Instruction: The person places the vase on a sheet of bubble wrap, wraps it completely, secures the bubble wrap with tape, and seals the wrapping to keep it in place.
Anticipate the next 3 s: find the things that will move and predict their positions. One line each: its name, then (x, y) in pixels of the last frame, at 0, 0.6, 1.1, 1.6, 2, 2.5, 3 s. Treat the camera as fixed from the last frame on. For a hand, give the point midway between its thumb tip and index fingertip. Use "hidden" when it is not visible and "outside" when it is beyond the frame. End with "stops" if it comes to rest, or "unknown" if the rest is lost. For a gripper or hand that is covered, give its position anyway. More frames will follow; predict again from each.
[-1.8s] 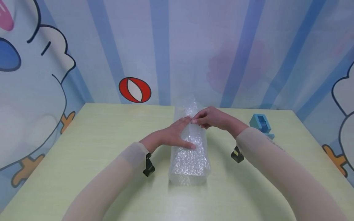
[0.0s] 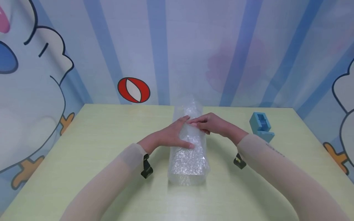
left hand: (189, 128) (188, 129) (187, 129) (186, 129) (183, 130) (182, 131) unknown
right hand: (190, 123) (193, 124) (193, 125) (195, 126) (198, 129) (198, 129) unknown

